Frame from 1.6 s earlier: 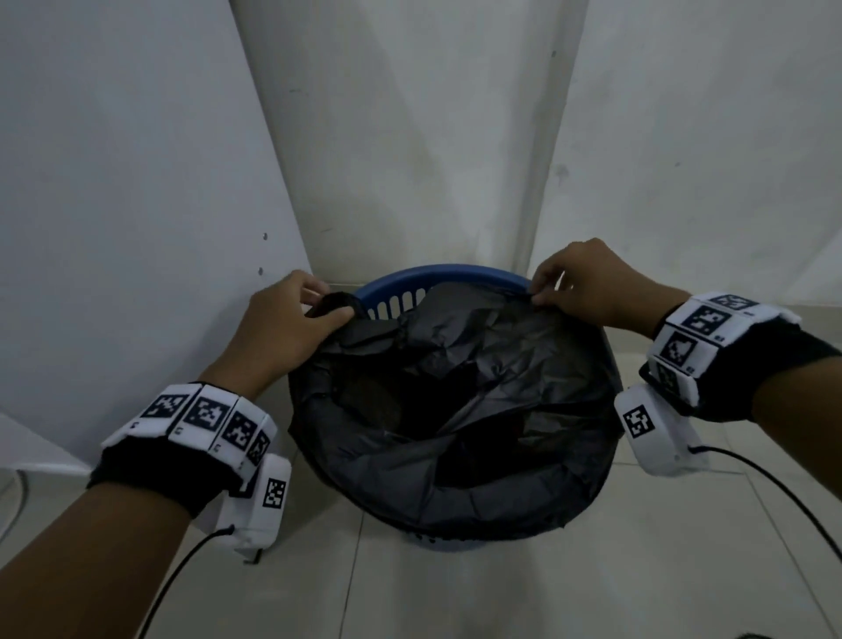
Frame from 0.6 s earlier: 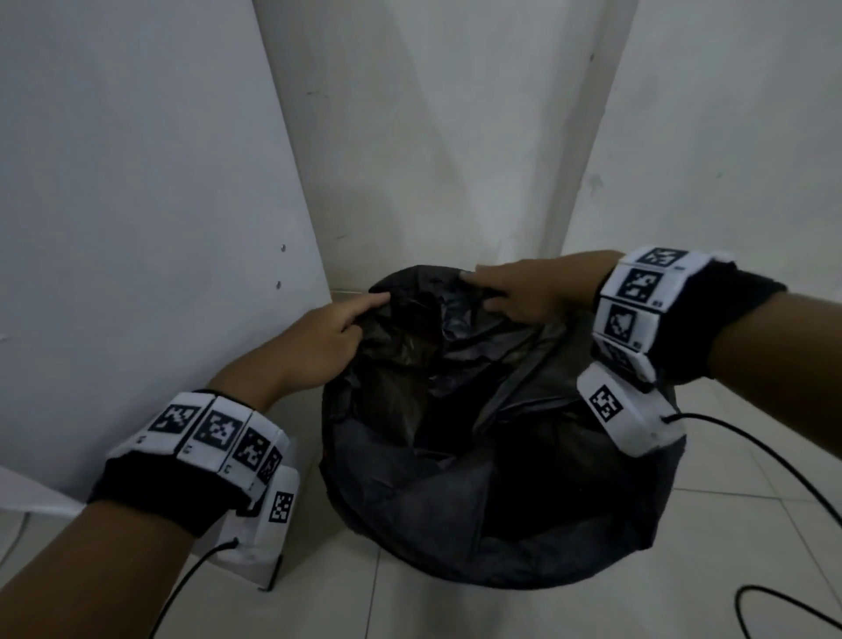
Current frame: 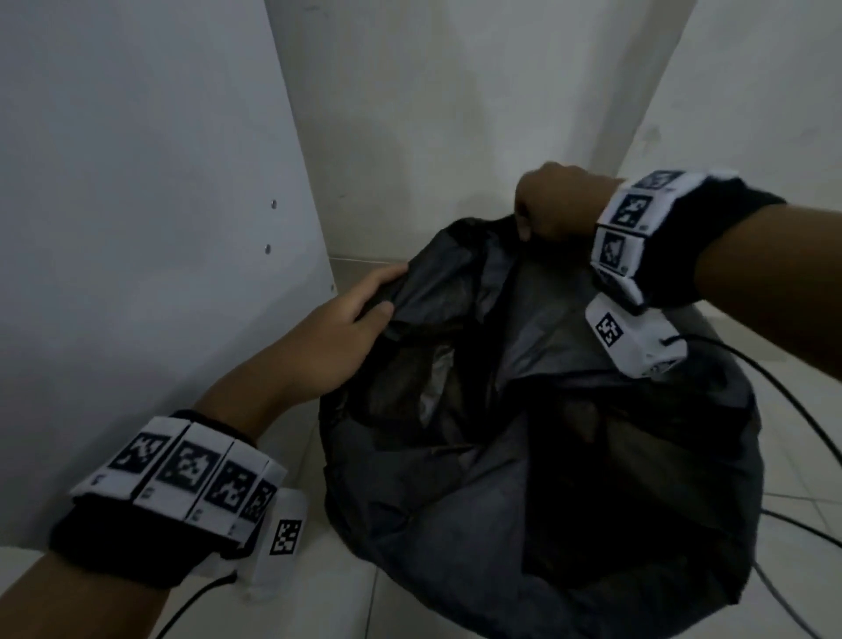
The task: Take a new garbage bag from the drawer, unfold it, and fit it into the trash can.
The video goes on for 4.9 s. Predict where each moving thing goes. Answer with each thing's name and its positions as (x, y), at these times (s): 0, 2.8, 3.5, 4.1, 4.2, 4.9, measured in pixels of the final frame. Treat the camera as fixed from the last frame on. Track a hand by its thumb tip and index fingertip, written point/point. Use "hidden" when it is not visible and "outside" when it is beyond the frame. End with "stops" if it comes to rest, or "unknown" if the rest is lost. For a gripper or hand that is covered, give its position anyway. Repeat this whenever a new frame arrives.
black garbage bag: (533, 428) (561, 453) (556, 437) (582, 455) (599, 468) (555, 442)
left hand: (395, 293)/(414, 263) (375, 400)/(371, 307) (423, 393)/(410, 294) (602, 535)/(496, 570) (639, 600)/(560, 566) (425, 350)/(480, 318)
right hand: (534, 221)/(526, 223) (436, 447)/(453, 437) (481, 395)/(491, 431) outside/(726, 625) outside/(647, 606) (633, 309)/(585, 294)

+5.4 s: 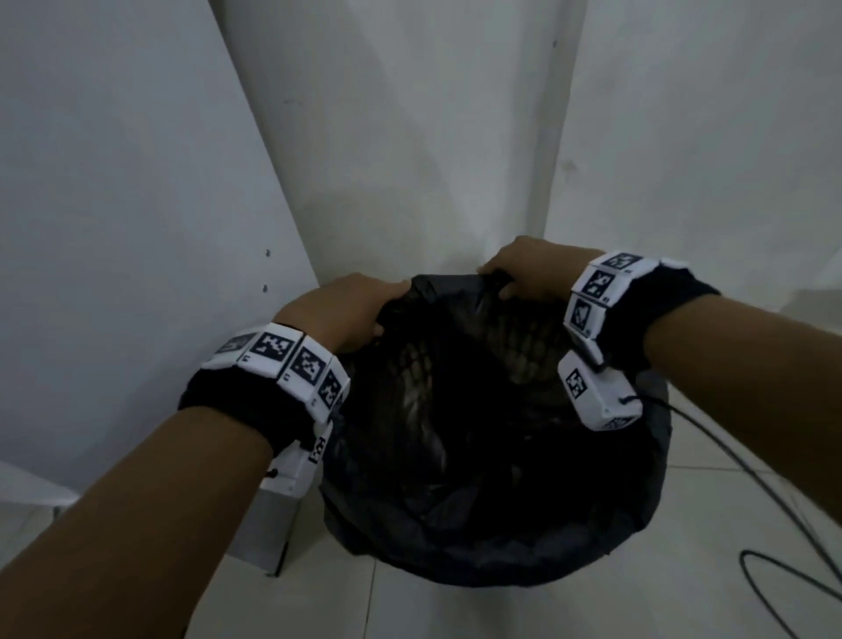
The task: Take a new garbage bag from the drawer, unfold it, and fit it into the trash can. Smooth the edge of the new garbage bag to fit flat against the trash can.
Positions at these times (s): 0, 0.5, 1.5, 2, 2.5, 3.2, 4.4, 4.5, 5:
black garbage bag: (489, 428) (484, 448) (489, 450) (469, 442) (497, 407) (479, 388) (494, 398) (493, 396) (488, 393)
left hand: (381, 326)/(412, 280) (376, 353)/(384, 311) (387, 354)/(381, 287) outside/(458, 537) (381, 476)/(330, 438) (349, 474)/(379, 452) (411, 516)/(435, 515) (416, 509)/(432, 499) (429, 513)/(440, 499)
right hand: (502, 291)/(487, 272) (415, 334)/(394, 294) (400, 304)/(396, 301) (557, 554)/(495, 481) (612, 466)/(669, 466) (652, 363)/(603, 374) (549, 494)/(539, 520) (552, 495)/(544, 524) (565, 480)/(581, 484)

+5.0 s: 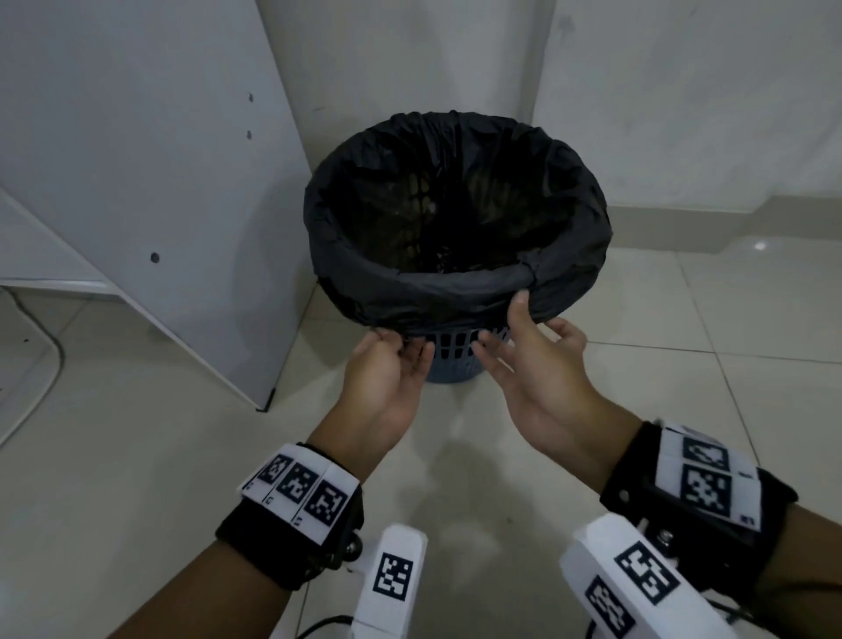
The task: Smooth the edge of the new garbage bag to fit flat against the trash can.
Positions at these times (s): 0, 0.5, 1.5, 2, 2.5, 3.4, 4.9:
black garbage bag: (455, 221) (451, 221) (453, 216) (451, 217) (457, 217) (457, 215) (433, 215)
blue perforated trash can: (453, 261) (453, 261) (453, 261) (453, 261) (453, 261) (455, 258) (429, 255)
left hand: (397, 332)/(406, 317) (383, 297)/(390, 303) (398, 302)/(402, 291) (393, 304)/(366, 275) (394, 299)/(402, 283) (345, 284)/(362, 274) (407, 301)/(425, 298)
right hand: (514, 292)/(531, 310) (521, 315)/(500, 309) (527, 309)/(522, 276) (580, 249)/(551, 252) (573, 261)/(549, 281) (548, 281)/(533, 265) (435, 293)/(412, 302)

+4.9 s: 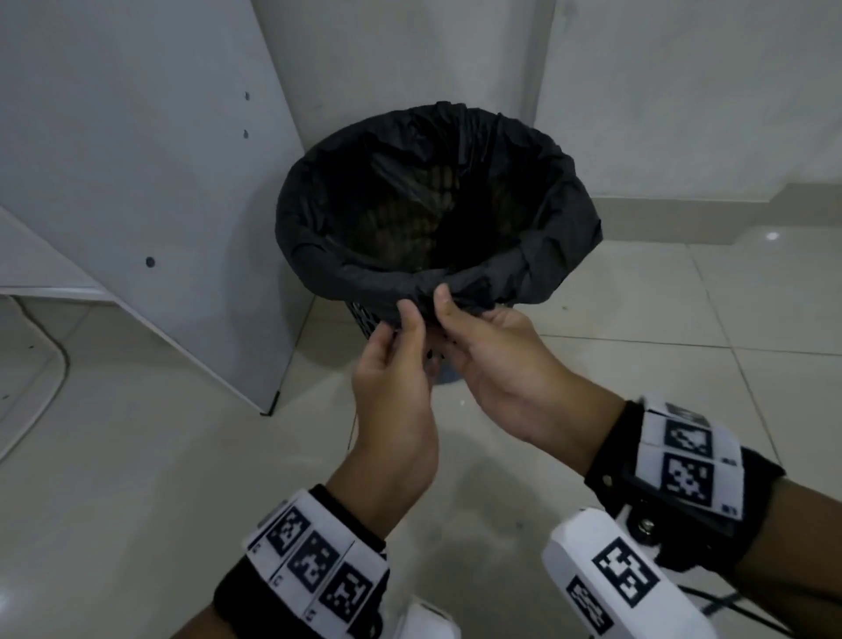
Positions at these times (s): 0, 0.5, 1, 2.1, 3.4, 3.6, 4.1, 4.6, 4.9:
black garbage bag: (437, 211) (434, 209) (413, 211) (396, 207) (398, 204) (398, 205) (396, 204) (392, 206) (389, 207)
blue perforated trash can: (434, 253) (433, 255) (416, 254) (402, 253) (403, 251) (401, 252) (401, 253) (396, 252) (393, 253)
left hand: (411, 302)/(431, 297) (400, 305)/(419, 299) (384, 270)/(384, 269) (343, 264)/(346, 263) (341, 262)/(345, 262) (341, 261)/(347, 261) (342, 261)/(345, 261) (358, 298)/(380, 293) (322, 289)/(350, 282)
right hand: (441, 293)/(417, 302) (494, 287)/(476, 287) (444, 309)/(430, 302) (533, 256)/(529, 256) (548, 228)/(527, 228) (539, 238)/(505, 270) (508, 250)/(479, 239) (487, 236)/(468, 237) (446, 264)/(430, 261)

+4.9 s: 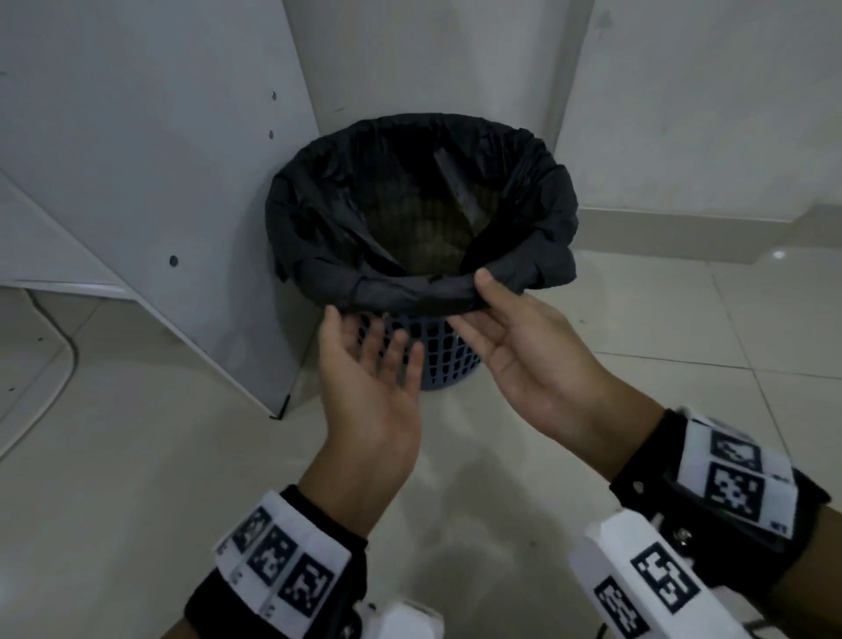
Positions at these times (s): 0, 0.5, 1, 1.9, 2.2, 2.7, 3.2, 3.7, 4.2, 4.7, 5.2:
black garbage bag: (422, 215) (397, 218) (399, 218) (399, 215) (399, 215) (399, 215) (406, 214) (425, 216) (443, 224) stops
blue perforated trash can: (422, 261) (402, 261) (403, 261) (403, 259) (403, 259) (403, 259) (409, 259) (427, 259) (442, 265) stops
left hand: (351, 296)/(376, 289) (317, 262)/(322, 253) (386, 307)/(404, 300) (395, 306)/(410, 292) (395, 307)/(410, 293) (390, 302)/(398, 309) (310, 278)/(335, 276) (352, 294)/(374, 304) (376, 303)/(394, 296) (385, 304)/(404, 286) (391, 301)/(405, 283)
right hand: (479, 275)/(460, 271) (503, 288)/(478, 289) (494, 296)/(474, 291) (522, 256)/(498, 247) (526, 259)/(504, 238) (530, 218)/(505, 226) (531, 231)/(510, 230) (504, 262)/(486, 258) (518, 282)/(482, 284) (537, 298)/(515, 282) (547, 295)/(530, 267)

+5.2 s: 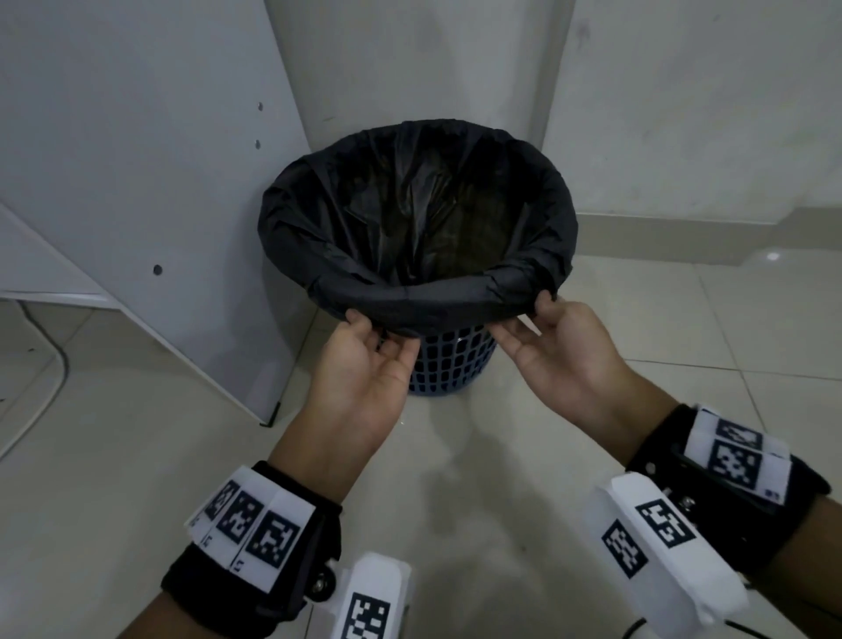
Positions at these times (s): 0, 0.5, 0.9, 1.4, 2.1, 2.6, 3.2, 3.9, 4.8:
left hand: (375, 306)/(388, 288) (372, 307)/(386, 288) (373, 308)/(386, 290) (359, 312)/(386, 333) (399, 314)/(409, 314) (400, 313)/(414, 298) (354, 303)/(383, 297) (371, 299)/(377, 286) (394, 312)/(404, 288)
right hand: (529, 298)/(512, 271) (555, 261)/(527, 259) (551, 258)/(528, 252) (522, 295)/(502, 318) (486, 303)/(474, 312) (503, 291)/(475, 283) (476, 297)/(466, 280) (472, 304)/(477, 293) (510, 259)/(476, 267)

